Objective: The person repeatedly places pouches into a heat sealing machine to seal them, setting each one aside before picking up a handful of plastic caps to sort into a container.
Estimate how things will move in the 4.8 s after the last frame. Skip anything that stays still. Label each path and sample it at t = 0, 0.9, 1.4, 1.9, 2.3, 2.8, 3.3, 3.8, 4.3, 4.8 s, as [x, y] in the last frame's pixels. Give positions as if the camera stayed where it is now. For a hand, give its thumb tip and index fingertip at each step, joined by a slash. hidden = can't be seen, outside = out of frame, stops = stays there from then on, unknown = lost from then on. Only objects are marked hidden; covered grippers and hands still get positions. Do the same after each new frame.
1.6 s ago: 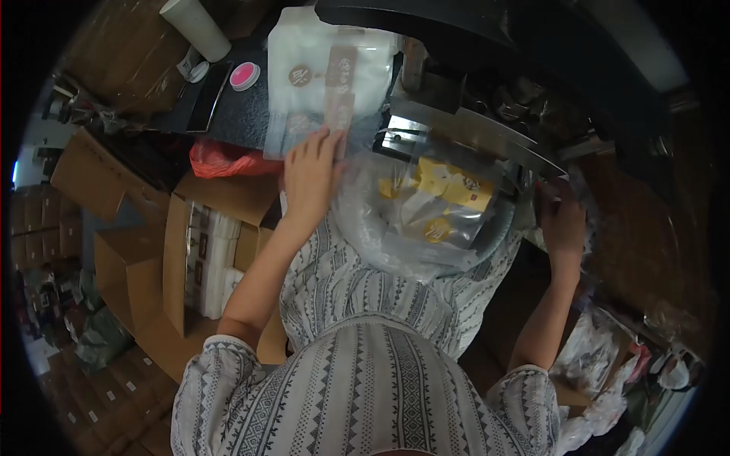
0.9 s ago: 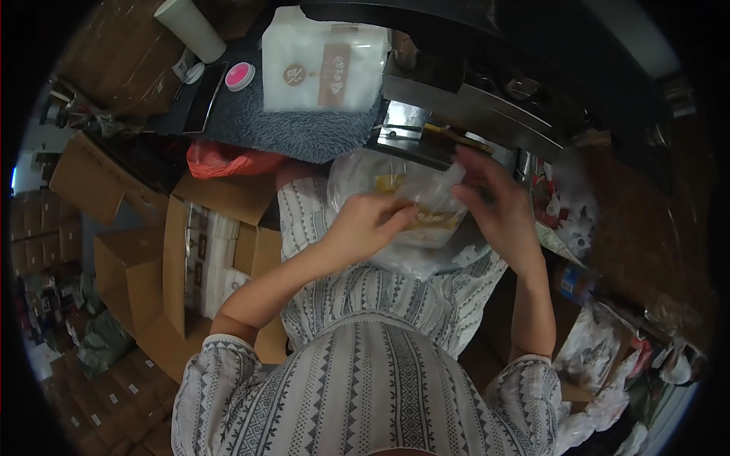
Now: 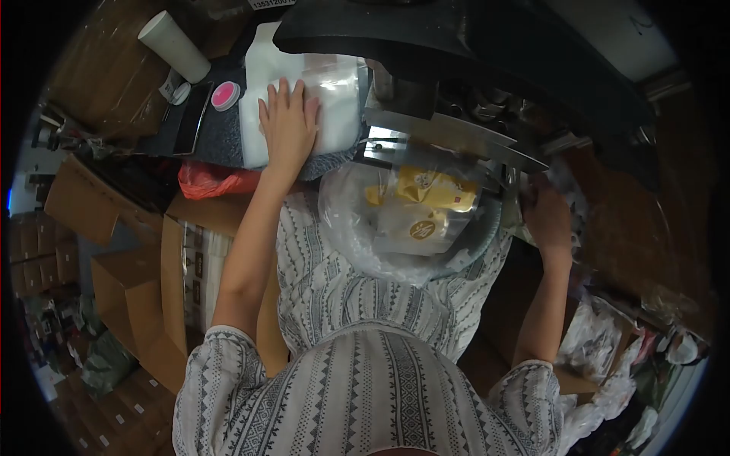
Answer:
clear pouch with yellow label: [303, 114] [349, 207] [426, 209] [427, 212] [427, 212] hidden hidden hidden hidden hidden
clear pouch with yellow label: hidden [300, 123] [300, 123] [301, 144] [331, 190] [423, 222] [428, 208] [428, 208] hidden hidden
clear pouch with yellow label: hidden hidden hidden hidden [300, 120] [300, 120] [307, 137] [352, 214] [427, 225] [430, 206]
clear pouch with yellow label: hidden hidden hidden hidden hidden hidden hidden [301, 121] [301, 121] [304, 150]
white plastic spout cap: hidden hidden hidden [524, 195] [413, 176] hidden hidden hidden hidden hidden
left hand: [316, 106]/[297, 79] [350, 213]/[351, 206] [428, 167]/[427, 180] [309, 174]/[302, 167] [316, 188]/[317, 179] [414, 188]/[414, 193] [326, 167]/[318, 144] [331, 212]/[335, 202] [425, 197]/[418, 208] [327, 164]/[321, 149]
right hand: [528, 196]/[529, 179] [445, 216]/[432, 193] [513, 206]/[514, 182] [518, 204]/[519, 185] [423, 189]/[417, 168] [494, 197]/[496, 174] [539, 197]/[541, 190] [427, 206]/[434, 181] [481, 209]/[494, 173] [537, 205]/[541, 197]

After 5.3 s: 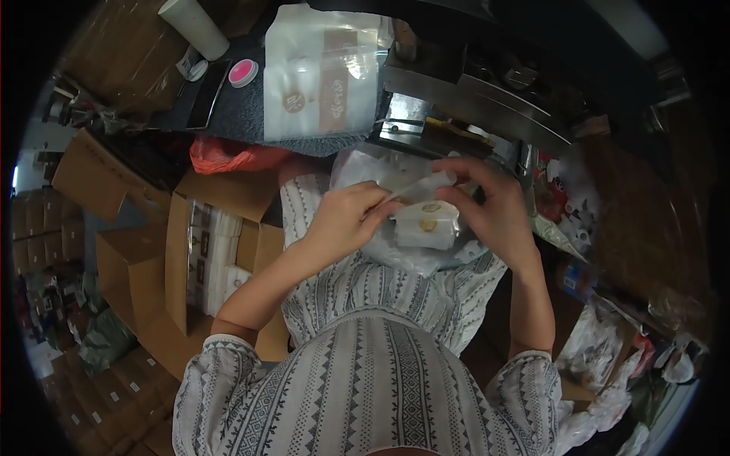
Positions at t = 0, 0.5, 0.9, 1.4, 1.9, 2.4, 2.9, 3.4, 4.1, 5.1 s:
clear pouch with yellow label: [394, 192] [442, 196] [442, 196] hidden hidden hidden hidden hidden hidden hidden
clear pouch with yellow label: [321, 97] [321, 97] [332, 167] [429, 211] [441, 192] [441, 192] [441, 192] [441, 192] hidden hidden
clear pouch with yellow label: hidden hidden [321, 94] [321, 94] [321, 97] [321, 124] [337, 166] [365, 179] [446, 198] hidden
clear pouch with yellow label: hidden hidden hidden hidden hidden hidden [322, 93] [322, 93] [322, 93] [422, 218]
white plastic spout cap: hidden hidden [518, 182] [460, 148] [458, 166] [457, 182] [457, 182] [457, 182] hidden hidden
left hand: [382, 207]/[389, 198] [416, 150]/[407, 142] [328, 171]/[328, 160] [427, 198]/[427, 195] [347, 130]/[336, 102] [324, 158]/[327, 125] [333, 175]/[336, 165] [351, 190]/[357, 179] [445, 161]/[445, 176] [415, 204]/[412, 210]
right hand: [440, 198]/[438, 170] [550, 171]/[551, 158] [524, 195]/[527, 175] [491, 176]/[491, 155] [543, 189]/[546, 179] [550, 199]/[551, 186] [549, 201]/[548, 181] [542, 194]/[549, 177] [543, 192]/[548, 180] [478, 181]/[476, 154]

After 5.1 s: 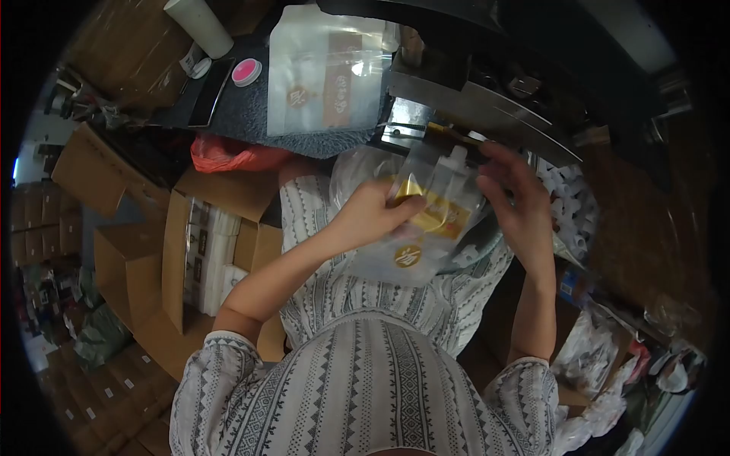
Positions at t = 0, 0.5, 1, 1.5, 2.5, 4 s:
clear pouch with yellow label: [422, 222] [437, 195] [437, 195] [437, 195] hidden hidden
clear pouch with yellow label: [325, 91] [325, 91] [327, 98] [328, 127] [394, 187] hidden
clear pouch with yellow label: hidden hidden hidden hidden [327, 90] [393, 194]
white plastic spout cap: [456, 158] [459, 151] [462, 143] hidden hidden hidden
left hand: [415, 208]/[412, 213] [388, 146]/[389, 145] [363, 159]/[341, 111] [322, 158]/[329, 131] [363, 197]/[365, 188] [390, 211]/[392, 205]
right hand: [478, 187]/[476, 160] [425, 229]/[423, 211] [418, 258]/[415, 244] [547, 190]/[553, 176] [473, 196]/[469, 176] [455, 198]/[449, 180]

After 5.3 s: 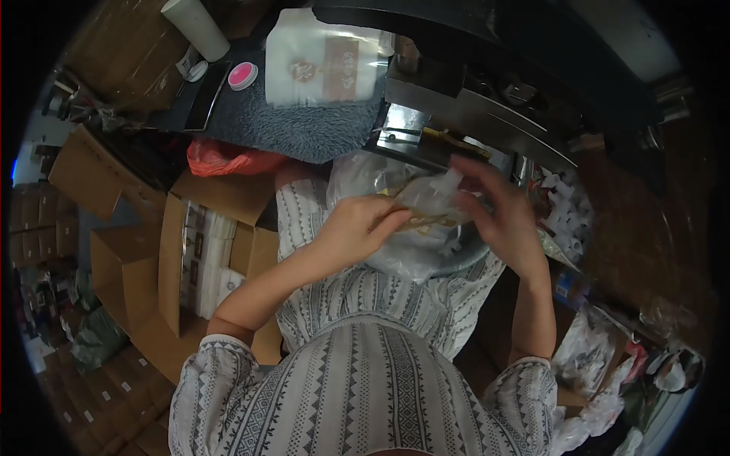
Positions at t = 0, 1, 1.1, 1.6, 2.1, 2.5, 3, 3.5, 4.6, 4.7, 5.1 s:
clear pouch with yellow label: [416, 205] [434, 200] [434, 200] hidden hidden hidden hidden hidden hidden hidden hidden
clear pouch with yellow label: [327, 68] [318, 103] [316, 105] [360, 194] [438, 207] [434, 210] [434, 210] hidden hidden hidden hidden
clear pouch with yellow label: hidden hidden hidden [318, 107] [318, 107] [316, 129] [335, 175] [425, 214] [421, 218] hidden hidden
clear pouch with yellow label: hidden hidden hidden hidden hidden hidden [318, 102] [318, 102] [371, 198] [384, 201] [400, 206]
white plastic spout cap: [452, 179] [453, 158] [453, 156] hidden hidden hidden hidden hidden hidden hidden hidden
white plastic spout cap: hidden hidden hidden hidden hidden hidden [537, 191] [461, 186] hidden hidden hidden
left hand: [399, 217]/[400, 209] [340, 100]/[328, 68] [341, 137]/[334, 106] [349, 200]/[356, 190] [437, 173]/[436, 182] [331, 166]/[325, 133] [324, 179]/[326, 168] [406, 222]/[402, 215] [353, 214]/[358, 204] [366, 223]/[372, 213] [386, 220]/[387, 213]
right hand: [458, 205]/[449, 178] [542, 206]/[546, 198] [550, 202]/[558, 195] [442, 200]/[438, 174] [537, 198]/[544, 181] [542, 207]/[543, 187] [536, 207]/[544, 191] [460, 213]/[461, 185] [437, 202]/[423, 187] [443, 207]/[430, 193] [460, 211]/[452, 193]

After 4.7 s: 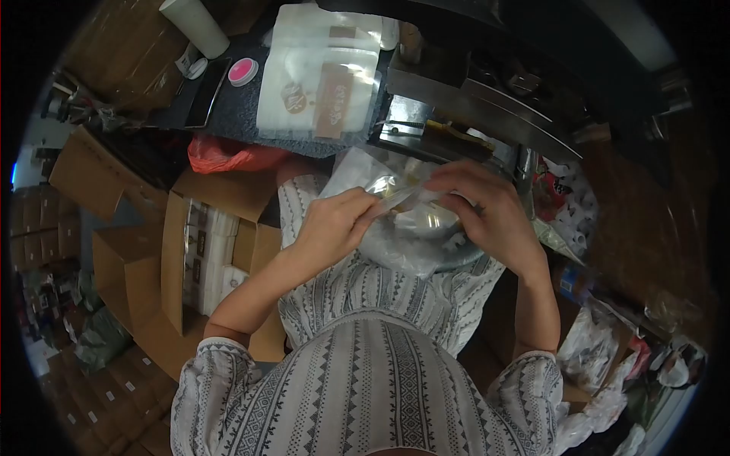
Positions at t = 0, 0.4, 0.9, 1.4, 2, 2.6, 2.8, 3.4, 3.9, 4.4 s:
clear pouch with yellow label: [388, 194] [404, 199] [442, 210] [446, 198] hidden hidden hidden hidden hidden hidden
clear pouch with yellow label: [318, 97] [318, 97] [318, 97] [318, 110] [405, 199] [439, 194] [439, 194] hidden hidden hidden
clear pouch with yellow label: hidden hidden hidden hidden [318, 89] [318, 96] [311, 131] [378, 189] [435, 209] [446, 195]
white plastic spout cap: hidden [448, 187] [460, 135] hidden hidden hidden hidden hidden hidden hidden
left hand: [370, 217]/[376, 206] [390, 213]/[391, 206] [438, 179]/[433, 192] [349, 151]/[342, 134] [389, 211]/[391, 202] [356, 138]/[344, 113] [313, 161]/[311, 145] [384, 217]/[386, 211] [437, 182]/[438, 189] [384, 139]/[373, 123]
right hand: [448, 200]/[435, 185] [465, 204]/[457, 186] [506, 191]/[509, 167] [555, 178]/[560, 171] [445, 196]/[443, 173] [544, 172]/[551, 162] [548, 188]/[552, 176] [444, 209]/[443, 188] [497, 184]/[501, 160] [558, 213]/[559, 205]

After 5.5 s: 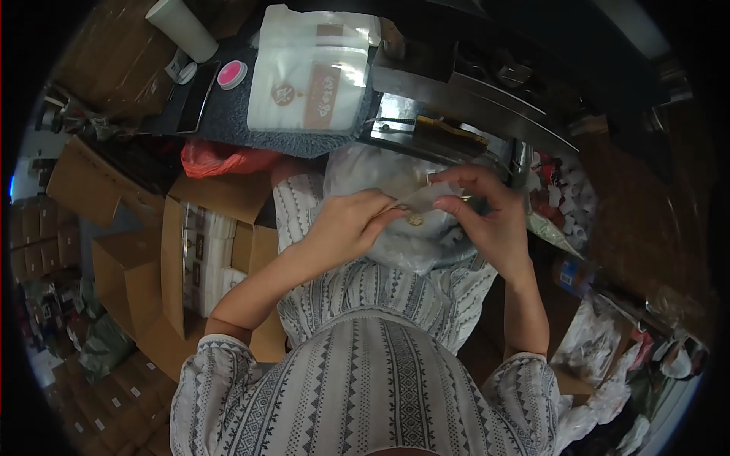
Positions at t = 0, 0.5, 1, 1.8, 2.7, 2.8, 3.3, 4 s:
clear pouch with yellow label: [399, 199] [438, 193] [435, 186] hidden hidden hidden hidden hidden
clear pouch with yellow label: [307, 91] [307, 91] [310, 140] [375, 187] [434, 190] [434, 190] hidden hidden
clear pouch with yellow label: hidden hidden hidden [300, 115] [310, 141] [317, 166] [430, 199] [434, 190]
clear pouch with yellow label: hidden hidden hidden hidden [308, 88] [308, 88] [308, 88] [303, 131]
white plastic spout cap: hidden hidden [497, 182] [426, 181] hidden hidden hidden hidden
white plastic spout cap: hidden hidden hidden hidden [503, 180] [450, 165] [455, 131] hidden
left hand: [390, 215]/[391, 206] [438, 153]/[439, 163] [309, 171]/[308, 157] [369, 209]/[371, 202] [307, 164]/[307, 150] [314, 175]/[317, 164] [429, 175]/[426, 185] [307, 158]/[301, 151]
right hand: [436, 207]/[439, 182] [534, 189]/[537, 174] [495, 194]/[497, 166] [422, 201]/[422, 170] [506, 185]/[512, 175] [455, 179]/[457, 155] [493, 187]/[500, 159] [475, 176]/[479, 160]

